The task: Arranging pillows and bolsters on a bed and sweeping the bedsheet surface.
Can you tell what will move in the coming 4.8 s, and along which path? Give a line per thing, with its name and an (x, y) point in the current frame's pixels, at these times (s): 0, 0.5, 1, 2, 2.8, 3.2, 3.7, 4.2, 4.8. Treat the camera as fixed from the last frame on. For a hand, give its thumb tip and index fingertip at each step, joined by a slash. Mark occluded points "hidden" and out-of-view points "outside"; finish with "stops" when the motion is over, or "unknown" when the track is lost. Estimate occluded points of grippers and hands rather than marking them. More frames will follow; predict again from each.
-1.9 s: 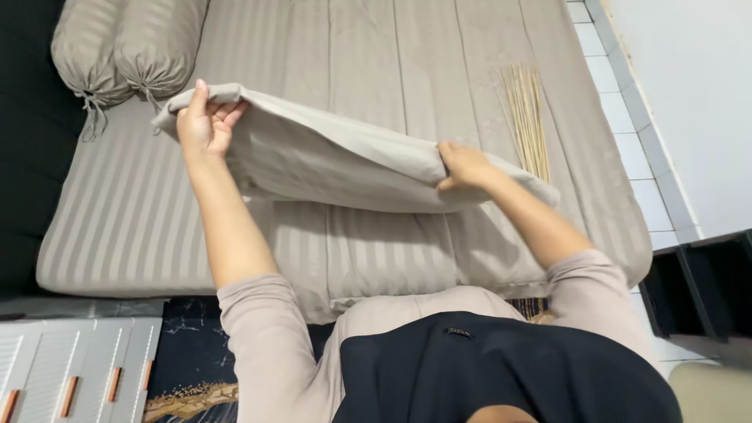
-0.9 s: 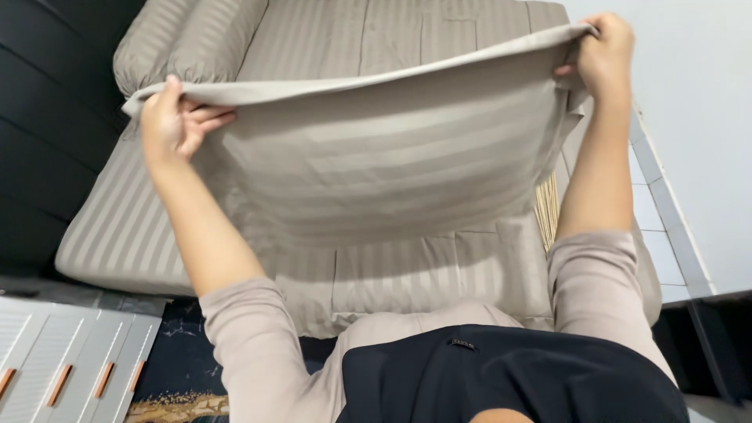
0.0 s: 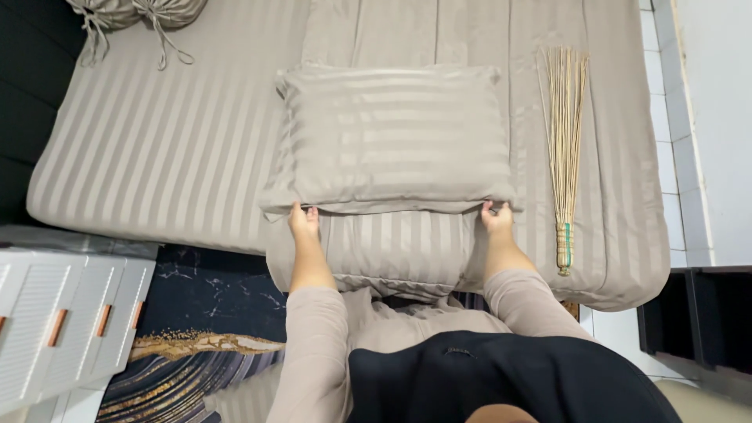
beige striped pillow: (395, 137) (396, 133) (409, 151) (175, 114) (202, 183) (200, 190) (181, 191) (172, 168) (189, 174)
left hand: (294, 199)/(295, 199) (278, 189)/(281, 188) (312, 191)/(317, 191) (99, 301)/(96, 269) (181, 293)/(195, 292) (127, 293)/(148, 304) (83, 283)/(98, 275) (76, 264)/(92, 257) (104, 257)/(119, 253)
right hand: (511, 200)/(501, 196) (523, 166)/(521, 168) (509, 179)/(492, 181) (277, 19)/(262, 17) (311, 150)/(319, 156) (276, 143)/(280, 151) (246, 146)/(248, 144) (238, 130)/(238, 129) (256, 129)/(256, 128)

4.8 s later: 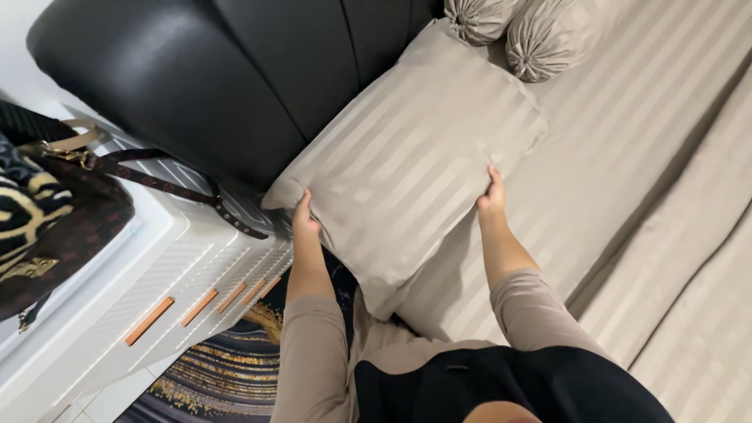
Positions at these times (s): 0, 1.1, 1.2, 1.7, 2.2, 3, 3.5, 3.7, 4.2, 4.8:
beige striped pillow: (409, 162) (400, 136) (399, 134) (413, 119) (404, 118) (402, 148) (422, 135) (421, 138) (433, 121) (436, 115)
left hand: (307, 187)/(313, 187) (333, 220)/(332, 220) (324, 219)/(321, 217) (372, 225)/(372, 224) (318, 193)/(321, 197) (372, 109)/(354, 89) (445, 69)/(438, 49) (453, 53)/(449, 40) (435, 57)/(432, 45) (433, 57)/(426, 46)
right hand: (494, 164)/(490, 159) (451, 193)/(454, 194) (454, 190)/(459, 192) (435, 203)/(443, 204) (447, 192)/(447, 196) (514, 165)/(505, 166) (536, 137)/(525, 141) (536, 132)/(531, 136) (513, 98)/(525, 88) (509, 95)/(511, 94)

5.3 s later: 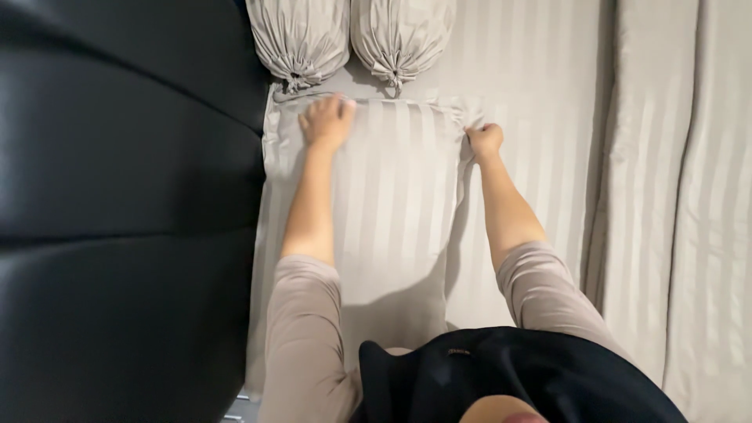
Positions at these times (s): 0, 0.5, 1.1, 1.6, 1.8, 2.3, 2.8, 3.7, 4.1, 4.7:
beige striped pillow: (364, 229) (359, 216) (352, 217) (336, 213) (340, 227) (339, 242) stops
left hand: (351, 105)/(338, 95) (372, 146)/(346, 119) (325, 278)/(294, 261) (306, 362)/(289, 360) (374, 382)/(365, 364) (391, 407)/(377, 393) outside outside outside outside
right hand: (469, 124)/(485, 129) (462, 159)/(466, 159) (437, 244)/(443, 244) (420, 316)/(419, 310) (420, 346)/(423, 337) (431, 394)/(430, 387) (453, 414)/(446, 400) outside outside outside

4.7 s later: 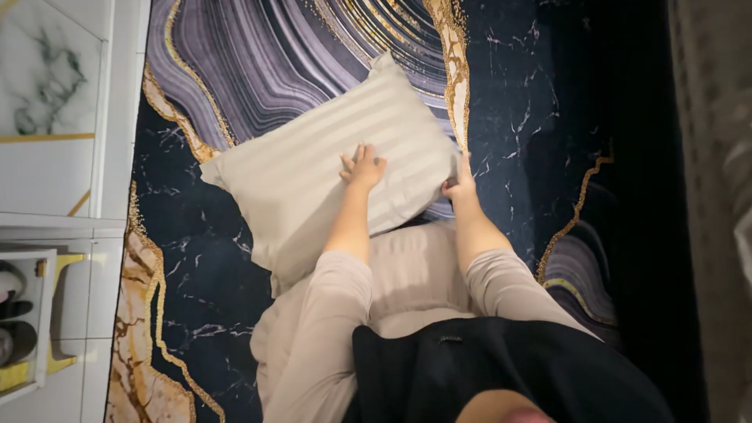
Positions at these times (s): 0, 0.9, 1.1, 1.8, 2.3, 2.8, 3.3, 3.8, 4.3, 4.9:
beige striped pillow: (335, 170) (511, 217) (632, 283) outside outside outside (627, 121) (562, 89) (580, 99) (604, 191)
left hand: (384, 159)/(368, 146) (371, 145)/(331, 117) (485, 182)/(472, 148) outside outside outside/(741, 83) outside outside outside outside
right hand: (469, 152)/(455, 164) (624, 199)/(610, 145) (747, 206)/(742, 175) outside outside outside (747, 287)/outside (616, 254)/(615, 250) (562, 253)/(557, 255) (648, 182)/(672, 157)

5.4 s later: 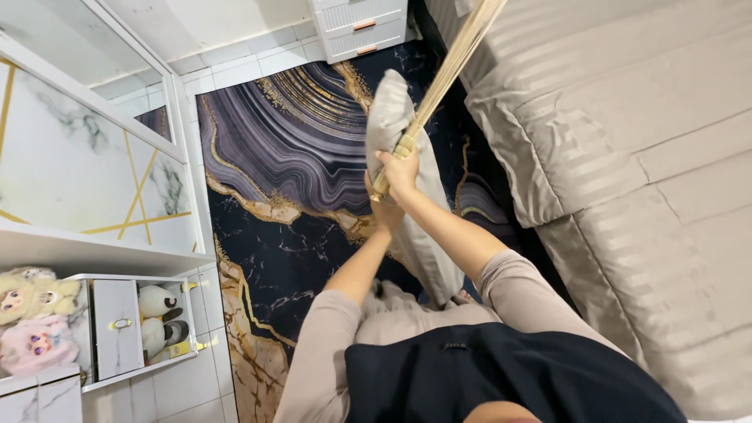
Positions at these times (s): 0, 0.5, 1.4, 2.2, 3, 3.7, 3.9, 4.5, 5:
beige striped pillow: (414, 194) (346, 172) (257, 117) (264, 102) (492, 60) (720, 104) (743, 92) (694, 195) (657, 186)
straw stick broom: (444, 80) (435, 87) (406, 160) (404, 222) outside outside stops
left hand: (415, 194)/(377, 166) (310, 144)/(315, 144) (210, 122)/(218, 105) (220, 116)/(229, 97) (457, 38)/(467, 23) (664, 37)/(691, 32) (668, 43)/(690, 42) (641, 127)/(603, 113) (735, 293)/(728, 283)
right hand: (378, 153)/(395, 139) (423, 154)/(442, 116) (436, 205)/(436, 188) (434, 239)/(425, 225) (667, 317)/(688, 331) outside/(728, 247) outside outside (722, 305)/(722, 302)

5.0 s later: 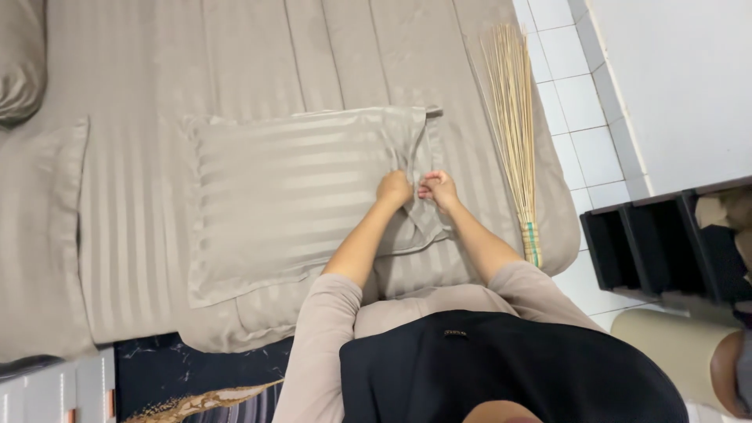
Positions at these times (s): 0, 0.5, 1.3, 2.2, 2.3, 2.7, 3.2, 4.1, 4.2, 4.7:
beige striped pillow: (311, 197) (315, 186) (325, 170) (354, 146) (357, 148) (324, 87) (314, 127) (329, 123) (335, 155) (340, 147)
left hand: (412, 184)/(404, 181) (433, 167)/(424, 164) (435, 187)/(436, 165) (251, 220)/(262, 216) (257, 219)/(268, 216) (141, 123)/(152, 117) (41, 51)/(72, 53) (222, 105)/(179, 83) (233, 171)/(203, 173) (254, 238)/(267, 242)
right hand: (421, 182)/(418, 178) (412, 173)/(410, 180) (449, 201)/(450, 203) (466, 190)/(459, 194) (459, 184)/(454, 193) (484, 55)/(484, 62) outside (441, 19)/outside (459, 94)/(481, 73) (471, 159)/(468, 170)

